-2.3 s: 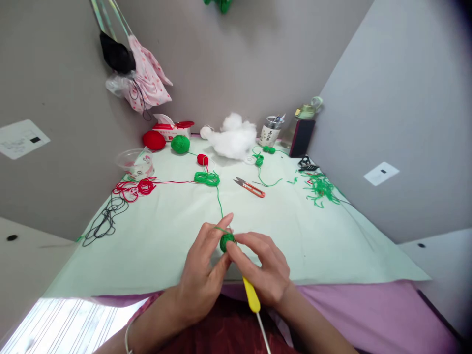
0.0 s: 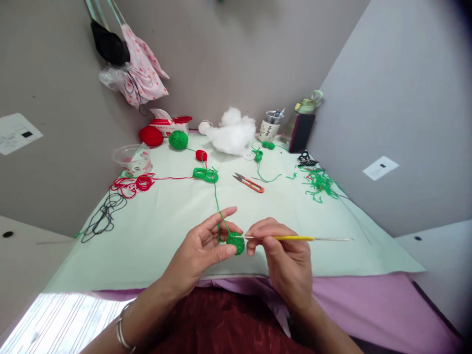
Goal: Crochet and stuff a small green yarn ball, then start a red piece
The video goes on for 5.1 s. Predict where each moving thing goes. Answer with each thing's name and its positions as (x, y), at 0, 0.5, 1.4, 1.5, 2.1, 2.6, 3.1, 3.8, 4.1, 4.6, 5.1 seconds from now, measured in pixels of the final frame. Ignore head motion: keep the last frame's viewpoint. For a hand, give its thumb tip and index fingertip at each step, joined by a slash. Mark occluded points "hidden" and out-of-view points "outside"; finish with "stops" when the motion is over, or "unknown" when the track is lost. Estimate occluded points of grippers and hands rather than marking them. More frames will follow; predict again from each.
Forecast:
small green crochet ball: (235, 243) (233, 239) (222, 241) (222, 241) (227, 237) (225, 235) (227, 238) (231, 237) (230, 237) (230, 237) (226, 238)
yellow-handled crochet hook: (291, 238) (284, 234) (288, 229) (287, 225) (287, 225) (292, 242) (285, 241) (277, 232) (278, 239) (281, 232) (285, 226)
left hand: (238, 247)/(236, 209) (237, 237)/(228, 207) (228, 232)/(236, 213) (227, 232)/(237, 216) (231, 230)/(237, 220) (229, 228)/(232, 224) (232, 230)/(234, 227) (241, 245)/(235, 209) (241, 241)/(226, 197) (237, 240)/(222, 201) (241, 245)/(226, 204)
right hand: (265, 237)/(255, 236) (255, 232)/(246, 232) (266, 228)/(256, 231) (270, 224)/(260, 230) (264, 221)/(252, 222) (263, 232)/(251, 230) (257, 233)/(245, 232) (253, 230)/(242, 230) (251, 234)/(239, 235) (255, 230)/(244, 231) (263, 228)/(249, 235)

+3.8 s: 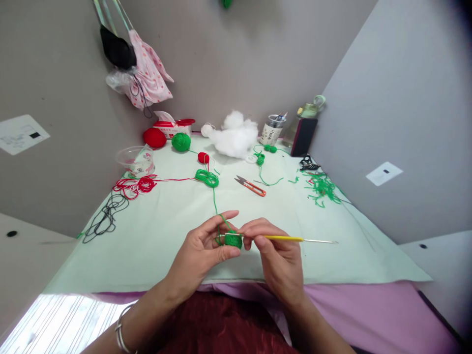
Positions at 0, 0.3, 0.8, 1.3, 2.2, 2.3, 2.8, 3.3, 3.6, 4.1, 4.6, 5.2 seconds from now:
small green crochet ball: (233, 241) (233, 242) (232, 241) (229, 242) (222, 240) (224, 240) (231, 248) (219, 241) (216, 243) (228, 242) (230, 238) (224, 241)
yellow-handled crochet hook: (280, 238) (282, 245) (285, 237) (289, 232) (254, 298) (255, 301) (283, 285) (282, 251) (270, 227) (263, 229) (270, 247) (280, 230)
left hand: (244, 249)/(238, 213) (243, 246)/(229, 200) (239, 244)/(225, 204) (244, 250)/(229, 208) (224, 246)/(232, 223) (221, 243)/(229, 222) (232, 241)/(241, 212) (230, 254)/(216, 199) (223, 247)/(217, 209) (229, 242)/(223, 207) (229, 234)/(223, 207) (221, 229)/(230, 210)
right hand: (256, 235)/(245, 235) (254, 239)/(242, 240) (258, 235)/(247, 236) (266, 234)/(252, 240) (237, 252)/(221, 249) (238, 254)/(220, 249) (247, 254)/(239, 247) (248, 242)/(236, 242) (249, 229)/(239, 234) (239, 228)/(227, 229) (241, 233)/(231, 230) (253, 227)/(244, 225)

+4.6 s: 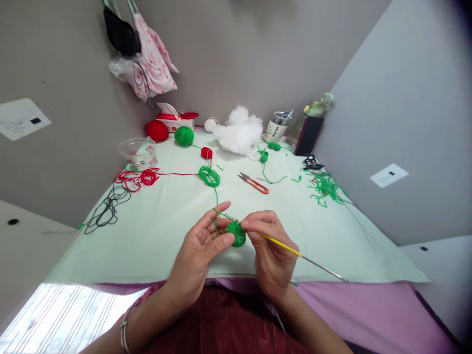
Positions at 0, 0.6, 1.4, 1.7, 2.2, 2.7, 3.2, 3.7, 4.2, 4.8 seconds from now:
small green crochet ball: (236, 234) (230, 236) (240, 245) (242, 245) (233, 231) (229, 233) (229, 231) (232, 234) (235, 235) (228, 235)
yellow-handled crochet hook: (280, 244) (289, 228) (287, 249) (287, 243) (287, 227) (296, 234) (273, 296) (299, 245) (293, 258) (298, 231)
left hand: (236, 230)/(229, 202) (228, 225)/(235, 206) (252, 259)/(239, 197) (238, 240)/(244, 204) (242, 236)/(230, 195) (238, 235)/(227, 197) (238, 231)/(226, 201) (237, 235)/(226, 198) (237, 232)/(230, 200) (230, 224)/(238, 207)
right hand: (248, 229)/(240, 225) (261, 223)/(252, 222) (249, 240)/(244, 236) (252, 239)/(248, 236) (267, 226)/(258, 227) (267, 232)/(255, 233) (243, 252)/(236, 245) (265, 237)/(256, 237) (251, 240)/(243, 236) (272, 226)/(265, 227)

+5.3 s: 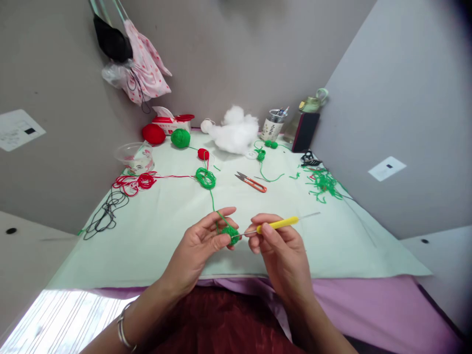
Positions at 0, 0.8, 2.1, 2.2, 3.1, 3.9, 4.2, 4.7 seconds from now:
small green crochet ball: (230, 236) (235, 239) (220, 229) (219, 230) (225, 237) (231, 239) (231, 238) (228, 236)
yellow-handled crochet hook: (280, 224) (283, 231) (272, 297) (281, 303) (285, 239) (281, 249) (280, 248) (291, 239)
left hand: (235, 232)/(236, 211) (233, 234)/(233, 200) (225, 220)/(226, 203) (223, 219)/(225, 204) (228, 226)/(234, 219) (233, 238)/(217, 192) (234, 244)/(213, 189) (235, 241)/(208, 186)
right hand: (262, 223)/(252, 223) (255, 227)/(246, 227) (244, 260)/(232, 251) (247, 261)/(236, 255) (257, 233)/(246, 233) (251, 242)/(240, 242) (248, 239)/(237, 239) (266, 237)/(253, 239)

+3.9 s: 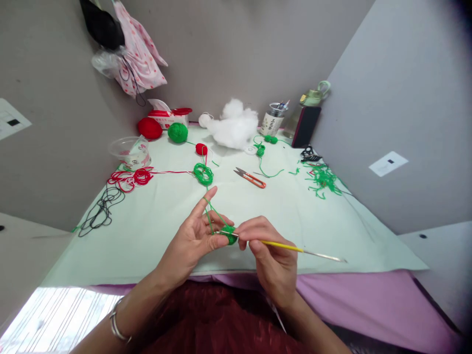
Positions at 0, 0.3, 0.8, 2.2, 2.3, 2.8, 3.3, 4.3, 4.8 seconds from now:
yellow-handled crochet hook: (280, 246) (279, 245) (290, 236) (299, 250) (299, 238) (281, 244) (291, 232) stops
left hand: (231, 235)/(215, 188) (232, 240)/(211, 185) (233, 238)/(206, 182) (234, 246)/(222, 190) (232, 244)/(221, 190) (234, 233)/(225, 196) (228, 225)/(233, 203) (227, 226)/(234, 223) (227, 227)/(233, 226)
right hand: (249, 239)/(238, 238) (247, 236)/(235, 235) (265, 233)/(251, 236) (265, 242)/(254, 241) (271, 233)/(259, 234) (251, 233)/(241, 230) (260, 226)/(250, 225) (265, 226)/(253, 227) (261, 227)/(249, 228)

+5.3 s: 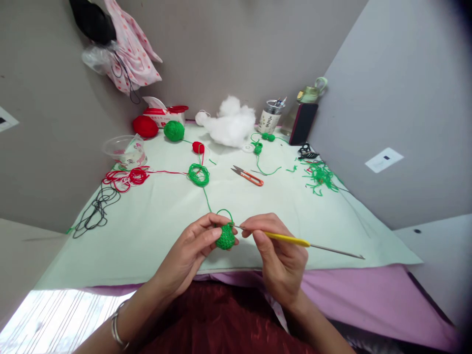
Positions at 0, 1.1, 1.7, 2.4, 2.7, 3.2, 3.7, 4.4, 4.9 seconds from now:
yellow-handled crochet hook: (285, 239) (283, 224) (290, 229) (286, 234) (285, 233) (282, 237) (277, 260) (290, 228) (288, 232)
left hand: (225, 226)/(231, 223) (228, 228)/(226, 197) (224, 226)/(227, 208) (227, 227)/(228, 222) (231, 235)/(231, 215) (234, 238)/(216, 189) (232, 235)/(210, 190) (225, 224)/(229, 217) (225, 225)/(229, 220)
right hand: (255, 231)/(243, 230) (255, 224)/(244, 225) (260, 222)/(250, 222) (254, 226)/(245, 225) (254, 228)/(244, 230) (252, 231)/(242, 229) (245, 237)/(235, 232) (265, 221)/(254, 219) (260, 225)/(249, 224)

